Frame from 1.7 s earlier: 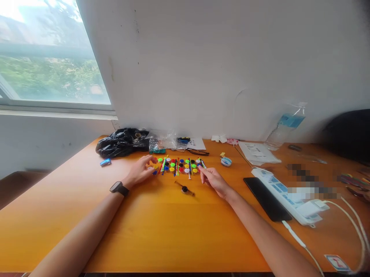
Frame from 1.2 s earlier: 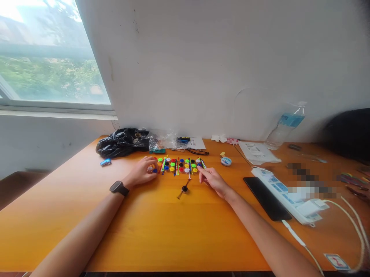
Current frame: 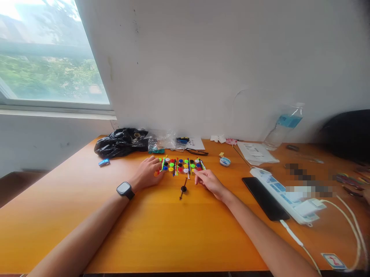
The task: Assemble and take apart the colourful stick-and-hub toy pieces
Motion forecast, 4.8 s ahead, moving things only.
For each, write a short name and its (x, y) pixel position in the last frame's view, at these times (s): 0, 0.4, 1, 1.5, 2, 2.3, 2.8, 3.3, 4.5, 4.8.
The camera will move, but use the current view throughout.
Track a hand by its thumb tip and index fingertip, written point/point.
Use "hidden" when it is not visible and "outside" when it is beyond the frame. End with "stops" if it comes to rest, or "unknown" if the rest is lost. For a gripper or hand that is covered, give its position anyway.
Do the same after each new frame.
black stick-and-hub spinner: (183, 189) (183, 189) (183, 189) (183, 189) (183, 189) (183, 189) (183, 189) (183, 189) (188, 180) (190, 179)
green arrow stick: (162, 164) (162, 164) (149, 152) (147, 160) (150, 160) hidden hidden hidden hidden hidden
left hand: (164, 171)/(160, 173) (161, 168)/(158, 173) (142, 151)/(144, 157) (155, 156)/(150, 162) (163, 165)/(166, 160) (164, 165)/(165, 160) (160, 163)/(161, 162) (162, 164)/(163, 162) (160, 164)/(161, 166) (163, 166)/(166, 168)
right hand: (193, 168)/(197, 185) (193, 169)/(196, 185) (194, 169)/(197, 184) (194, 169)/(196, 184) (191, 172)/(193, 187) (191, 172)/(193, 187) (190, 173)/(193, 187) (187, 179)/(190, 185) (189, 181)/(189, 181) (191, 180)/(190, 180)

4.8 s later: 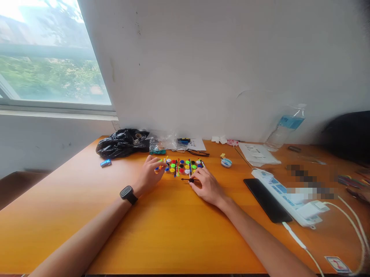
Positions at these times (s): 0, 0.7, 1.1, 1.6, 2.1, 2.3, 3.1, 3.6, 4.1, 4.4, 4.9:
left hand: (165, 167)/(167, 169) (179, 192)/(181, 192) (180, 191)/(183, 185) (179, 187)/(182, 183) (176, 192)/(180, 192) (177, 193)/(182, 193) (182, 193)/(178, 195) (174, 173)/(174, 176) (150, 157)/(154, 159) (153, 166)/(159, 161) (155, 167)/(158, 166)
right hand: (192, 181)/(192, 181) (190, 185)/(186, 181) (184, 191)/(183, 191) (187, 185)/(187, 188) (186, 190)/(186, 191) (187, 190)/(188, 191) (187, 191)/(188, 191) (190, 175)/(200, 190) (200, 164)/(208, 183) (201, 165)/(206, 182) (200, 165)/(204, 182)

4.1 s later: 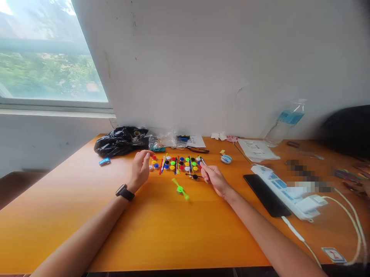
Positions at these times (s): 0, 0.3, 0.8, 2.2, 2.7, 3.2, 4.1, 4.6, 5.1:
green arrow stick: (180, 189) (180, 189) (180, 189) (180, 189) (180, 189) (180, 189) (180, 189) (191, 190) (201, 181)
green round hub: (180, 189) (180, 189) (180, 189) (180, 189) (180, 189) (180, 189) (180, 189) (191, 190) (201, 181)
blue arrow stick: (163, 165) (163, 165) (163, 165) (163, 165) (163, 165) hidden hidden (169, 172) (178, 187)
blue round hub: (156, 166) (156, 166) (158, 165) (152, 157) hidden hidden hidden hidden hidden
left hand: (149, 155)/(154, 157) (152, 164)/(158, 159) (155, 165)/(157, 164) (155, 159)/(155, 157) (163, 166)/(165, 166) (161, 166)/(163, 167) (164, 163)/(166, 164) (168, 169)/(170, 171) (175, 185)/(177, 187)
right hand: (200, 162)/(208, 180) (201, 162)/(206, 179) (200, 162)/(204, 179) (197, 165)/(203, 182) (197, 166)/(202, 182) (197, 166)/(202, 182) (189, 186)/(180, 182) (192, 192)/(193, 192) (200, 182)/(202, 182)

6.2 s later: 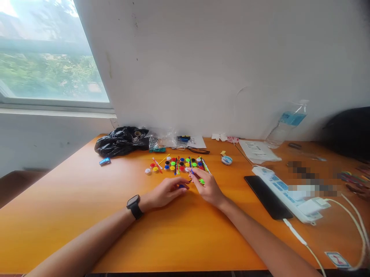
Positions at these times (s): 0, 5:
blue arrow stick: (186, 180) (178, 187)
right hand: (192, 175)/(186, 171) (183, 190)/(182, 191)

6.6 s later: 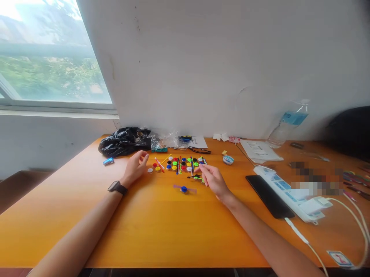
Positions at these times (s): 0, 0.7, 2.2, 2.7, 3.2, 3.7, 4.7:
black stick-and-hub spinner: (197, 177) (197, 177) (194, 172) (181, 177) (169, 181) (168, 174) (170, 175)
green arrow stick: (200, 179) hidden hidden (165, 184) (171, 185) (170, 178) (173, 179)
left hand: (148, 156)/(148, 159) (160, 170)/(161, 170) (162, 170)/(162, 169) (162, 170)/(162, 169) (162, 170)/(162, 169) (161, 170)/(161, 168) (156, 162)/(156, 166)
right hand: (199, 163)/(195, 174) (195, 173)/(194, 178) (191, 169)/(196, 176) (162, 180)/(169, 181) (175, 193)/(172, 182) (172, 182)/(170, 175) (175, 182)/(169, 180)

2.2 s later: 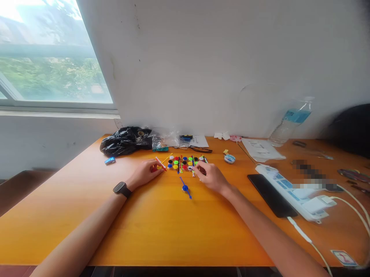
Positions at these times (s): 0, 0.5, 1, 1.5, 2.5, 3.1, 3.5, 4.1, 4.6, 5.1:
black stick-and-hub spinner: (196, 171) (183, 175) (170, 179) (170, 173) stops
green arrow stick: hidden (167, 182) (173, 183) (172, 177) (175, 177) stops
green round hub: hidden hidden (175, 184) (173, 177) hidden hidden hidden hidden (180, 174) (180, 174)
blue arrow stick: (186, 188) (184, 188) (182, 188) hidden hidden hidden hidden hidden hidden (186, 176)
blue round hub: (185, 188) (185, 188) (185, 188) hidden hidden hidden hidden hidden hidden (187, 176)
left hand: (164, 169)/(164, 168) (163, 169)/(163, 168) (164, 168)/(164, 168) (163, 168)/(163, 166) (158, 160)/(158, 165) (163, 165)/(161, 166) (160, 165)/(157, 167) (160, 166)/(159, 167) (159, 162)/(155, 165) (158, 159)/(154, 162)
right hand: (193, 168)/(198, 175) (164, 178)/(171, 179) (177, 191)/(174, 181) (174, 181)/(172, 173) (177, 181)/(170, 179) (176, 181)/(171, 177) (177, 181)/(172, 177) (177, 181)/(172, 177) (177, 179)/(173, 171) (176, 181)/(176, 166)

